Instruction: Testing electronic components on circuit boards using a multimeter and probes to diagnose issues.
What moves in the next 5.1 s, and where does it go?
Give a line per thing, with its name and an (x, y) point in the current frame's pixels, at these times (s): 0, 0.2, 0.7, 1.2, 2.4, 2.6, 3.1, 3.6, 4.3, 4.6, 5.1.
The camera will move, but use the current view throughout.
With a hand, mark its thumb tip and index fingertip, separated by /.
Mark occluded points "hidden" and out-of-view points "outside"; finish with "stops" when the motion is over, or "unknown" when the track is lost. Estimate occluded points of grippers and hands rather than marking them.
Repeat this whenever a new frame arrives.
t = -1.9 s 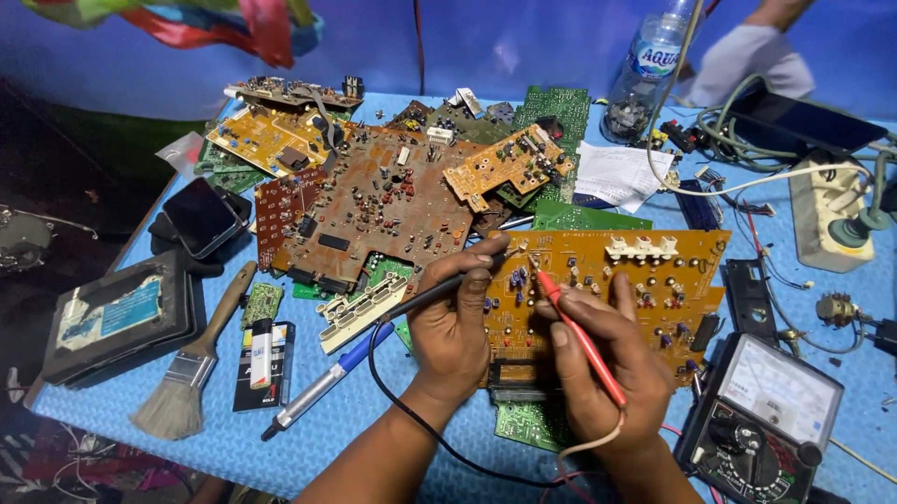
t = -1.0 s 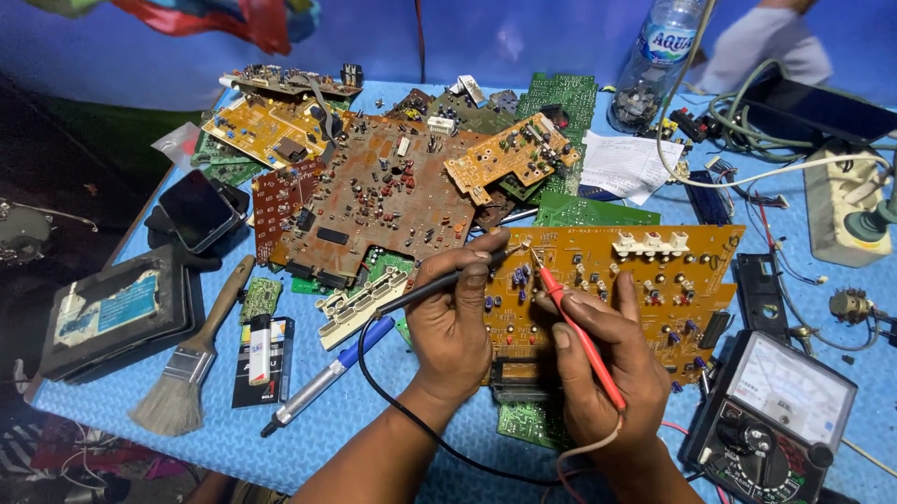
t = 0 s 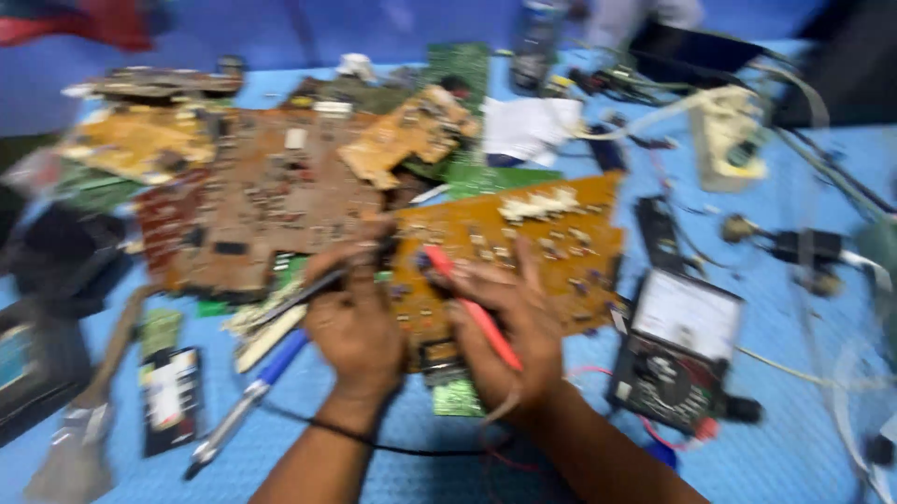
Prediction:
large orange circuit board with white connectors: (505, 269) (509, 269) (515, 264) (513, 270) (511, 271) (511, 271) (517, 259) (514, 274) (532, 271) stops
red test probe: (472, 308) (476, 310) (503, 310) (496, 314) (484, 307) (485, 308) (483, 312) (630, 292) (763, 395) (756, 389) (785, 384)
black test probe: (320, 286) (328, 281) (344, 286) (355, 287) (353, 291) (353, 292) (351, 284) (358, 288) (378, 286) stops
black cylindrical capacitor: (659, 370) (659, 370) (659, 370) (659, 370) (659, 370) (659, 370) (659, 370) (659, 370) (659, 370) (659, 370) (708, 361)
left hand: (358, 259)/(363, 259) (360, 259)/(358, 256) (372, 264)/(371, 259) (388, 267)/(392, 255) (391, 265)/(394, 254) (392, 265)/(394, 255) (388, 256)/(394, 252) (392, 263)/(387, 254) (407, 261)/(395, 257) stops
right hand: (458, 313)/(458, 288) (460, 314)/(459, 286) (483, 308)/(488, 280) (478, 313)/(484, 287) (467, 310)/(468, 286) (468, 310)/(471, 285) (465, 323)/(459, 296) (569, 308)/(587, 263) (715, 420)/(728, 367) (699, 424)/(722, 368) (718, 388)/(744, 351)

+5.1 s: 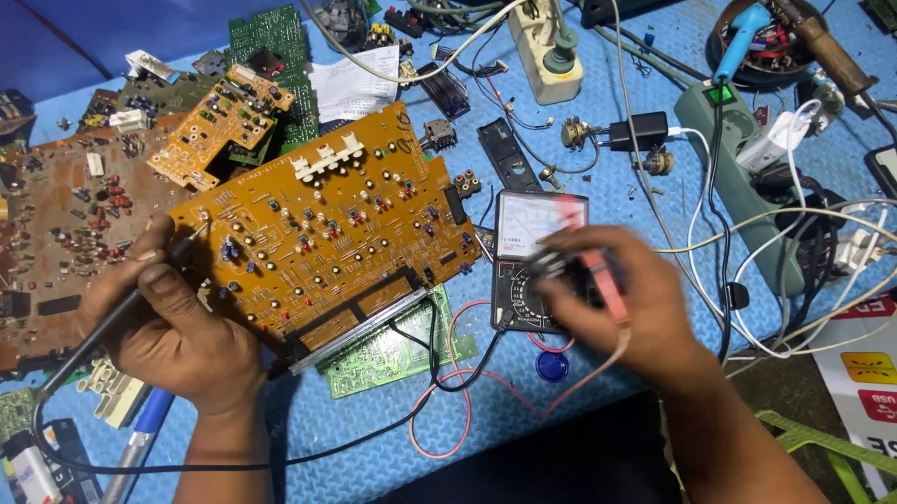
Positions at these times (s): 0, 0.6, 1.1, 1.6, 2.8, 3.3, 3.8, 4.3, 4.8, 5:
large orange circuit board with white connectors: (331, 232) (326, 240) (320, 239) (318, 239) (323, 241) (328, 241) (317, 246) (289, 256) (294, 256) (297, 259)
red test probe: (597, 266) (690, 249) (575, 296) (574, 294) (569, 306) (571, 305) (345, 280) (311, 286) stops
black test probe: (126, 305) (124, 312) (117, 316) (115, 317) (121, 319) (123, 318) (131, 324) (129, 327) (112, 328) (112, 331)
black analog multimeter: (540, 260) (540, 260) (540, 264) (528, 269) (530, 270) (531, 271) (508, 287) stops
black cylindrical capacitor: (544, 266) (645, 264) stops
left hand: (153, 272)/(144, 268) (149, 278)/(141, 273) (147, 277)/(139, 273) (146, 279)/(141, 274) (153, 277)/(145, 273) (157, 280)/(156, 275) (165, 288)/(175, 270) (163, 295)/(175, 271) (144, 293)/(155, 276) (139, 292)/(154, 277)
right hand: (547, 289)/(560, 247) (628, 275)/(659, 240) (541, 326)/(549, 284) (549, 322)/(545, 287) (559, 318)/(539, 299) (561, 313)/(541, 300) (341, 292)/(337, 257) (303, 304)/(299, 272) (308, 301)/(307, 271) (308, 300)/(307, 273)

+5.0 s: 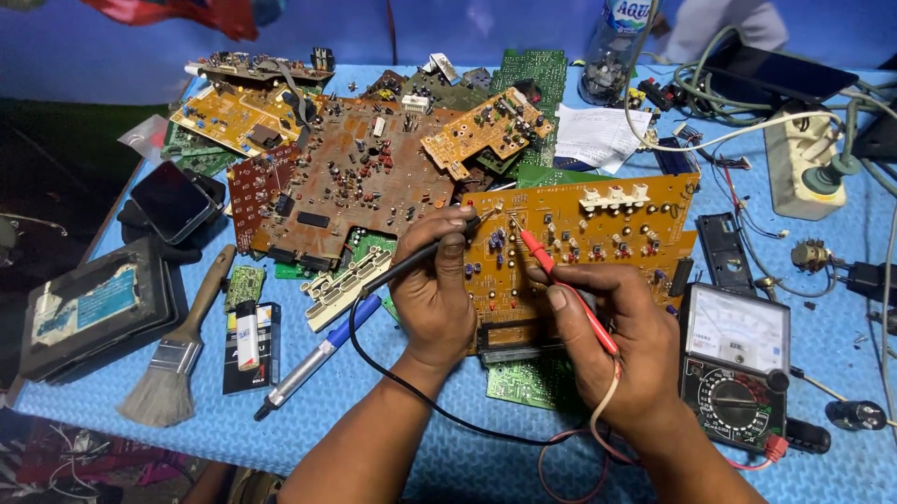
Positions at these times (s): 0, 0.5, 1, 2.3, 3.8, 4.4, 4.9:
red test probe: (569, 291) (561, 286) (555, 286) (543, 286) (728, 213) (729, 202) (724, 199)
black test probe: (419, 256) (424, 254) (424, 254) (396, 255) (401, 251) (398, 269) (394, 266)
left hand: (452, 237)/(460, 230) (455, 237)/(461, 228) (456, 237)/(462, 228) (424, 236)/(431, 226) (428, 235)/(434, 225) (424, 252)/(434, 237) (426, 249)/(440, 232)
right hand: (560, 297)/(565, 275) (546, 291)/(552, 274) (543, 292)/(548, 277) (533, 293)/(538, 275) (657, 237)/(703, 199) (674, 227)/(716, 186) (664, 225)/(706, 185)

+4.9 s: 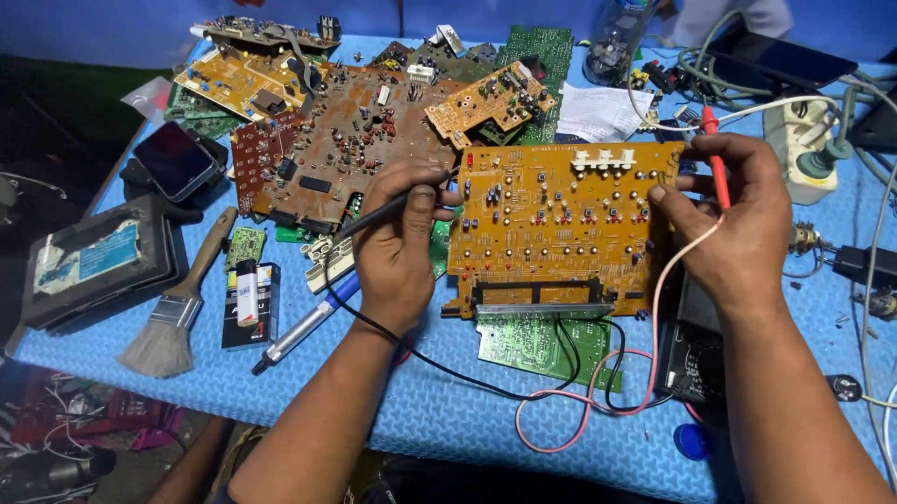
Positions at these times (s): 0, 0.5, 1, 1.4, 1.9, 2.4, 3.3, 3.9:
red test probe: (716, 160) (721, 162) (714, 163) (725, 179) (569, 265) (575, 260) (565, 263) (560, 264)
black test probe: (392, 207) (435, 259) (439, 208) (425, 223) (423, 222) (417, 215) (436, 216) (432, 219)
left hand: (424, 191)/(438, 177) (472, 252)/(475, 225) (467, 213)/(477, 195) (450, 221)/(456, 203) (445, 220)/(452, 201) (448, 207)/(451, 185) (461, 210)/(463, 189) (460, 213)/(460, 192)
right hand: (657, 187)/(700, 145) (662, 193)/(704, 153) (661, 189)/(697, 151) (668, 199)/(707, 163) (558, 289)/(554, 251) (579, 280)/(581, 241) (567, 284)/(567, 246) (560, 287)/(562, 250)

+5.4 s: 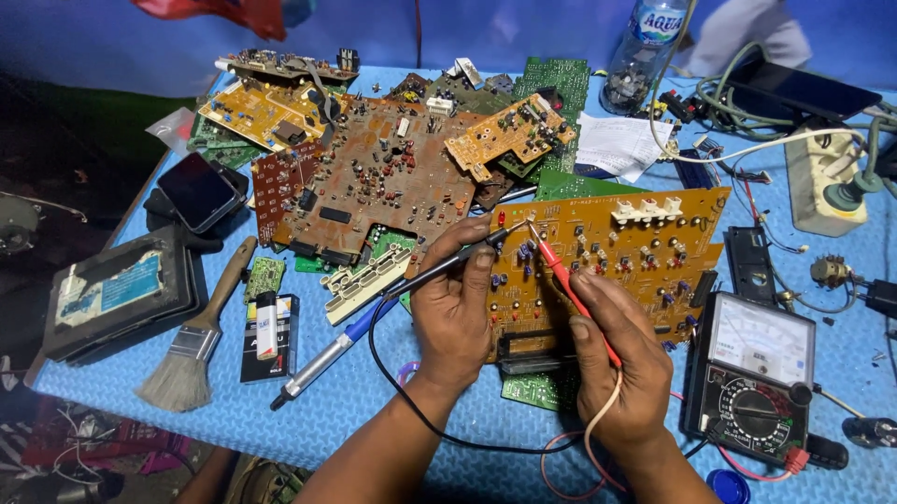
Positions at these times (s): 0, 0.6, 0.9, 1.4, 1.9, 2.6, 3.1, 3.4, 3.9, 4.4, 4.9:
red test probe: (577, 301) (580, 303) (577, 304) (585, 302) (581, 302) (585, 312) (573, 311) (563, 310) (559, 309) (566, 311) (585, 312)
black test probe: (451, 262) (452, 262) (451, 264) (450, 264) (450, 264) (441, 271) (435, 272) (432, 273) (433, 271) (432, 274) (452, 282)
left hand: (484, 256)/(484, 236) (482, 256)/(483, 236) (483, 256)/(482, 235) (484, 255)/(483, 235) (484, 255)/(483, 236) (465, 264)/(465, 243) (459, 262)/(461, 244) (459, 260)/(463, 244) (459, 261)/(463, 244) (459, 265)/(460, 247) (483, 267)/(485, 249)
right hand: (580, 325)/(581, 287) (582, 327)/(584, 286) (580, 326)/(579, 287) (591, 323)/(591, 285) (585, 323)/(583, 285) (588, 334)/(588, 294) (578, 332)/(577, 292) (568, 330)/(567, 290) (562, 329)/(561, 289) (569, 332)/(570, 291) (587, 335)/(588, 293)

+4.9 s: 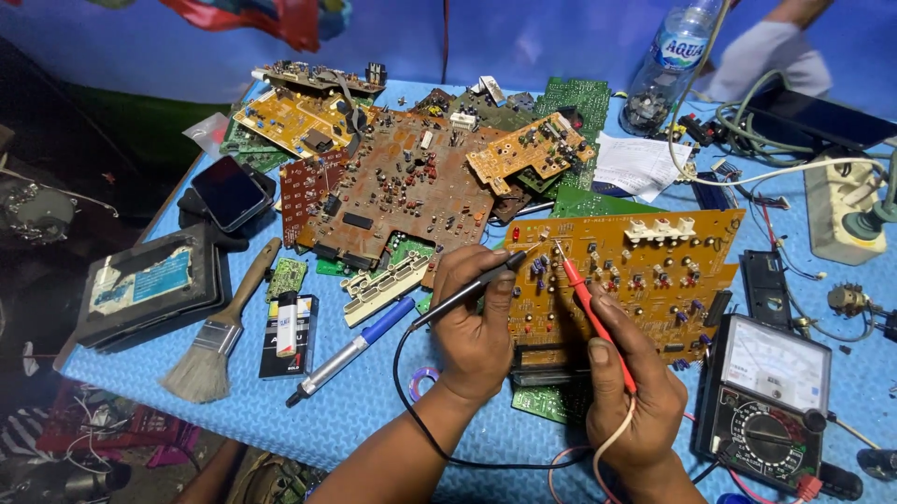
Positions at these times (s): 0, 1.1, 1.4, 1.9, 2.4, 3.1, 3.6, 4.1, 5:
large orange circuit board with white connectors: (619, 293) (624, 295) (621, 293) (623, 311) (604, 304) (605, 298) (590, 288) (599, 290) (601, 287)
red test probe: (598, 325) (591, 322) (597, 325) (677, 279) (597, 243) (592, 238) (578, 243) (769, 268) (765, 284)
black test probe: (471, 288) (472, 281) (469, 280) (465, 293) (444, 297) (446, 293) (439, 289) (430, 280) (406, 302)
left hand: (502, 276)/(503, 258) (503, 268)/(506, 252) (500, 267)/(503, 252) (480, 286)/(487, 268) (470, 288)/(480, 267) (470, 285)/(479, 267) (459, 279)/(472, 263) (452, 267)/(461, 253) (427, 284)/(431, 264)
right hand: (599, 347)/(602, 306) (592, 342)/(591, 304) (603, 346)/(600, 310) (610, 307)/(654, 271) (542, 261)/(580, 246) (545, 257)/(579, 241) (537, 270)/(565, 251) (708, 292)/(755, 263) (712, 303)/(757, 280)

